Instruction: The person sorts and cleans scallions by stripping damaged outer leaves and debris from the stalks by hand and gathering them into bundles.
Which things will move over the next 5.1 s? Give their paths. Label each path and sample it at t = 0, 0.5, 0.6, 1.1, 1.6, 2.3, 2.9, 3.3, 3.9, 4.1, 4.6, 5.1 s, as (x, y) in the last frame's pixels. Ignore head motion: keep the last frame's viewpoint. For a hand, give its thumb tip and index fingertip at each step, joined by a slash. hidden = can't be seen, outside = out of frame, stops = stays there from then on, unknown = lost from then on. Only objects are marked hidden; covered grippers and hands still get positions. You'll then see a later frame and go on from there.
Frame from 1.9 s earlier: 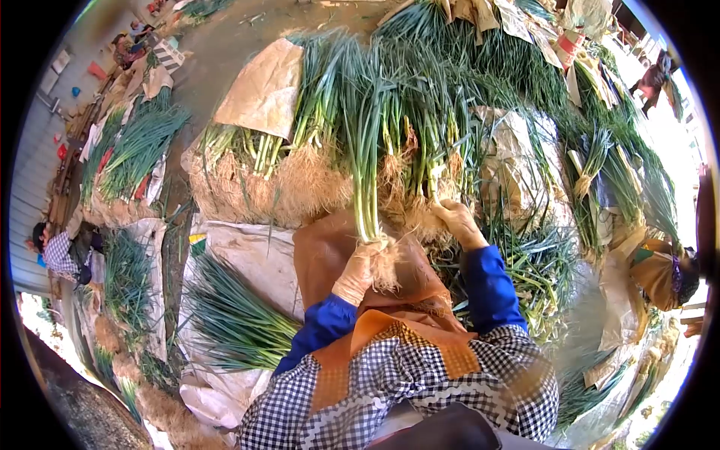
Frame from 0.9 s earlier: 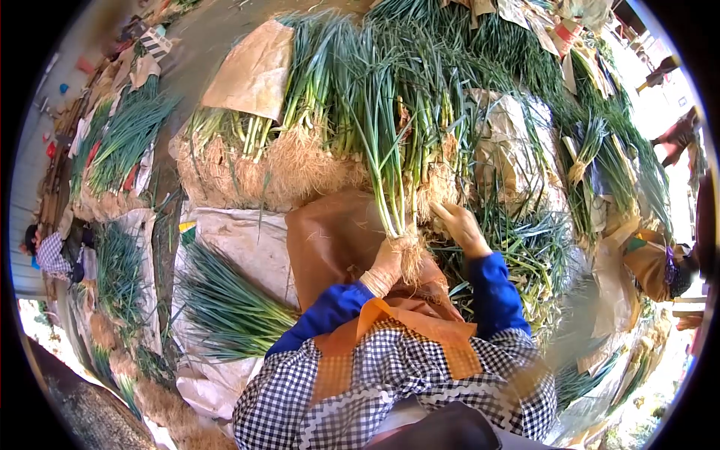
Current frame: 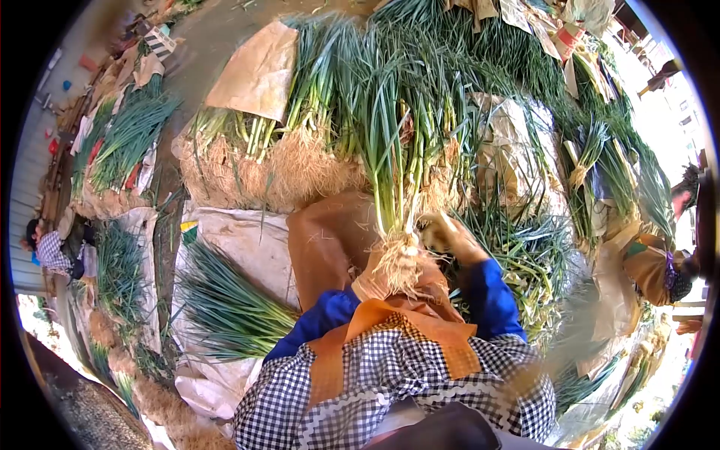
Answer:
bunch of scallions: (390, 171) (380, 174) (379, 175) (376, 173) (311, 142) (337, 189) (334, 190) (329, 184) (272, 173) (312, 170) (354, 189) (357, 195)
scallion with roots: hidden hidden hidden (424, 152) (428, 132) (414, 175) (418, 175) (389, 161) hidden hidden hidden hidden
scallion with roots: hidden hidden hidden hidden hidden hidden hidden hidden hidden (444, 138) (432, 171) (432, 177)
left hand: (385, 245)/(401, 245) (383, 245)/(393, 243) (383, 245)/(394, 246) (376, 245)/(388, 243) (333, 239)/(339, 223) (416, 248)/(418, 244) (403, 249)/(412, 247) (360, 245)/(378, 230) (367, 210)/(367, 199) (387, 223)/(387, 214) (429, 249)/(437, 248) (424, 249)/(431, 248)
right hand: (441, 217)/(429, 218) (411, 250)/(409, 253) (441, 272)/(448, 284) (402, 275)/(399, 270) (407, 166)/(417, 172) (484, 248)/(483, 257) (423, 231)/(419, 237) (485, 224)/(487, 228) (494, 186)/(496, 181) (451, 172)/(458, 175) (440, 225)/(423, 225) (467, 211)/(459, 220)

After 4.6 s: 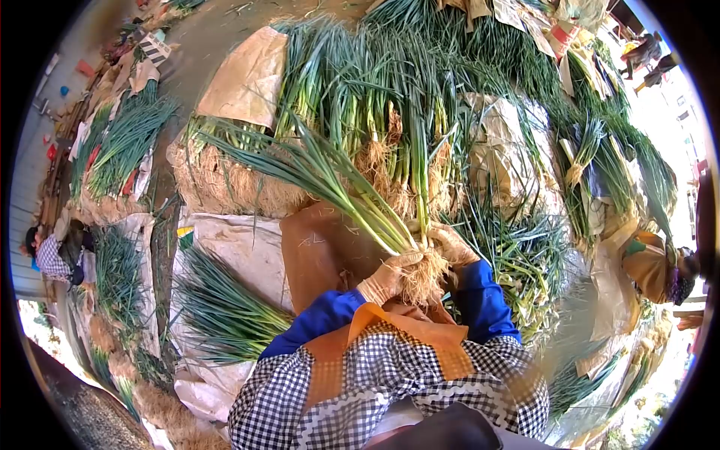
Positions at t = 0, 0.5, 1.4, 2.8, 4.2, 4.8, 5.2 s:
left hand: (419, 252)/(428, 251) (415, 252)/(421, 251) (394, 245)/(404, 238) (401, 244)/(409, 243) (402, 254)/(407, 256) (408, 245)/(413, 243) (400, 247)/(411, 241)
right hand: (430, 228)/(413, 228) (458, 213)/(450, 222) (439, 213)/(432, 215) (411, 189)/(401, 199) (433, 214)/(423, 218) (425, 260)/(424, 254) (427, 203)/(412, 212)

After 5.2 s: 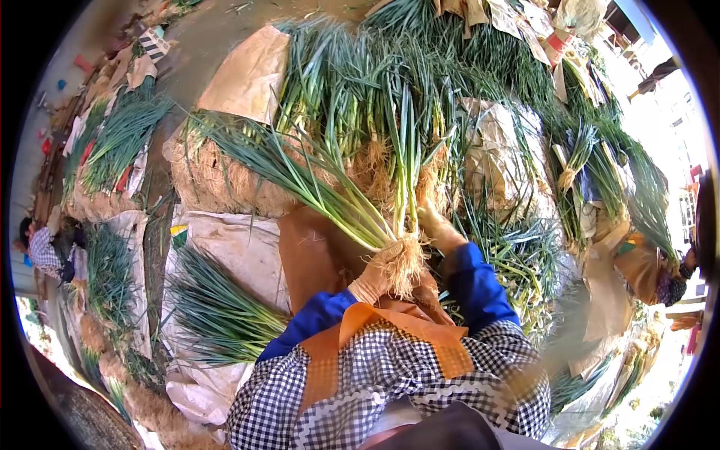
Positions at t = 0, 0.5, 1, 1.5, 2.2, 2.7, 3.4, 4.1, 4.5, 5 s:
bunch of scallions: (343, 200) (334, 198) (331, 199) (327, 198) (331, 198) (332, 198) (337, 198) (340, 195) (317, 186) (335, 200)
left hand: (399, 245)/(410, 239) (389, 238)/(395, 236) (390, 247)/(398, 241) (397, 250)/(402, 243) (404, 251)/(398, 232) (404, 253)/(399, 235) (402, 251)/(401, 237) (382, 249)/(393, 235) (365, 243)/(374, 220) (407, 256)/(410, 248)
right hand: (424, 203)/(410, 212) (425, 281)/(422, 277) (391, 242)/(395, 235) (398, 225)/(394, 217) (399, 223)/(404, 222) (407, 228)/(400, 222) (449, 272)/(446, 269) (460, 269)/(459, 267) (405, 174)/(406, 180) (404, 201)/(412, 210)

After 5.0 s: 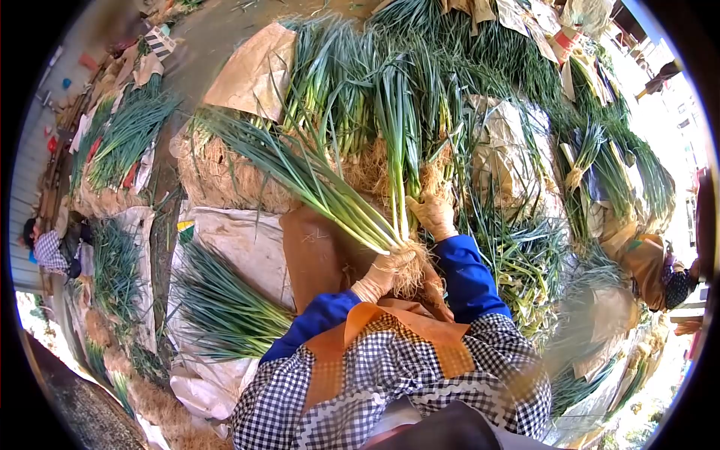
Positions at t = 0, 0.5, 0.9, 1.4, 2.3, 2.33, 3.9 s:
bunch of scallions: (340, 197) (341, 200) (338, 198) (353, 203) (330, 201) (332, 204) (344, 194)
left hand: (411, 254)/(415, 246) (416, 254)/(416, 241) (415, 250)/(415, 242) (428, 264)/(427, 252) (390, 263)/(397, 256) (391, 262)/(399, 255) (386, 249)/(395, 240)
right hand: (410, 198)/(417, 207) (416, 201)/(424, 202) (429, 232)/(422, 232) (466, 218)/(455, 233) (410, 203)/(418, 205) (407, 203)/(414, 204) (478, 263)/(485, 258)

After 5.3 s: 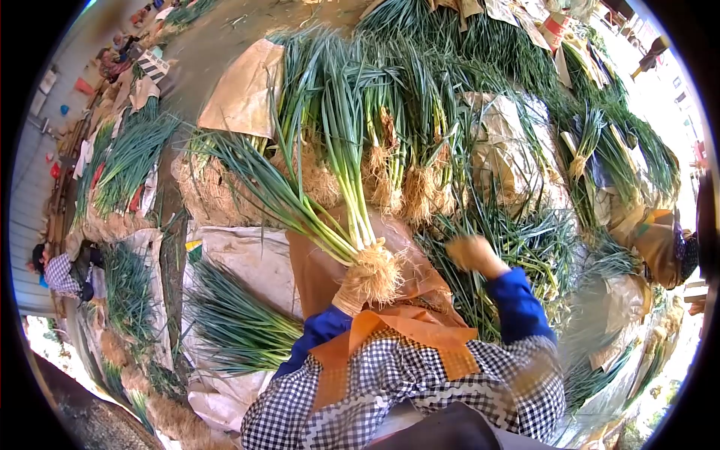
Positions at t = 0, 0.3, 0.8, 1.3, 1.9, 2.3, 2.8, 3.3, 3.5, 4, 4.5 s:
bunch of scallions: (326, 193) (322, 200) (331, 199) (343, 204) (340, 199) (347, 202) (348, 199) (345, 205) (343, 205) (343, 197) (346, 197)
scallion with roots: (425, 135) (399, 134) (414, 165) (406, 181) (403, 173) (409, 177) (409, 175) (406, 179) (404, 177) (407, 179) (416, 183)
left hand: (374, 267)/(387, 240) (373, 268)/(385, 239) (391, 258)/(402, 234) (410, 261)/(417, 246) (403, 257)/(410, 245) (402, 259)/(408, 247) (395, 261)/(404, 245) (393, 266)/(405, 249) (382, 266)/(399, 249) (360, 264)/(383, 245) (375, 261)/(393, 245)
right hand: (452, 252)/(457, 249) (391, 175)/(392, 169) (419, 206)/(420, 208) (419, 230)/(423, 241) (411, 202)/(410, 198) (424, 250)/(424, 255) (425, 197)/(411, 196) (413, 250)/(408, 242) (453, 275)/(454, 283) (396, 200)/(390, 203) (493, 277)/(501, 284)

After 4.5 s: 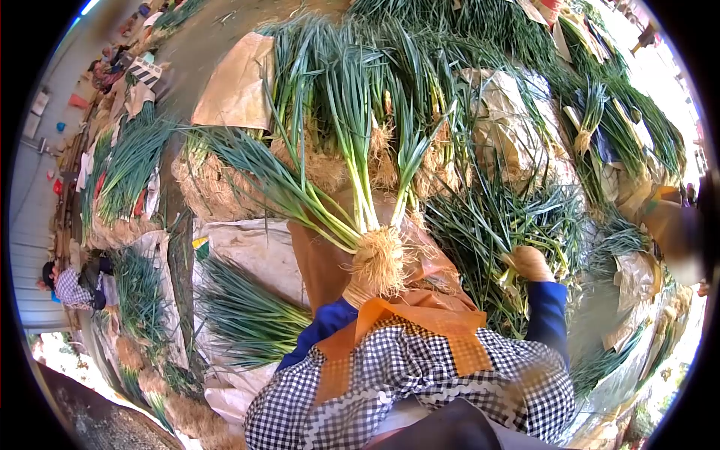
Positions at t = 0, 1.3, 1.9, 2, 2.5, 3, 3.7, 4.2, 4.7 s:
bunch of scallions: (343, 182) (294, 230) (269, 249) (261, 257) (251, 275) (133, 300) (250, 301) (273, 296) (269, 290)
scallion with roots: (411, 163) (357, 237) (335, 265) (327, 273) (308, 306) hidden hidden hidden hidden
left hand: (376, 246)/(394, 228) (262, 334)/(284, 297) (241, 362)/(261, 324) (240, 368)/(257, 331) (211, 359)/(236, 346) (88, 361)/(87, 351) (265, 335)/(257, 332) (322, 320)/(306, 325) (302, 316)/(301, 316)
right hand: (500, 257)/(509, 265) (443, 118)/(443, 123) (426, 146)/(427, 143) (386, 137)/(383, 137) (272, 174)/(271, 175) (423, 119)/(424, 114) (463, 175)/(469, 170) (518, 253)/(522, 252) (506, 257)/(509, 257)

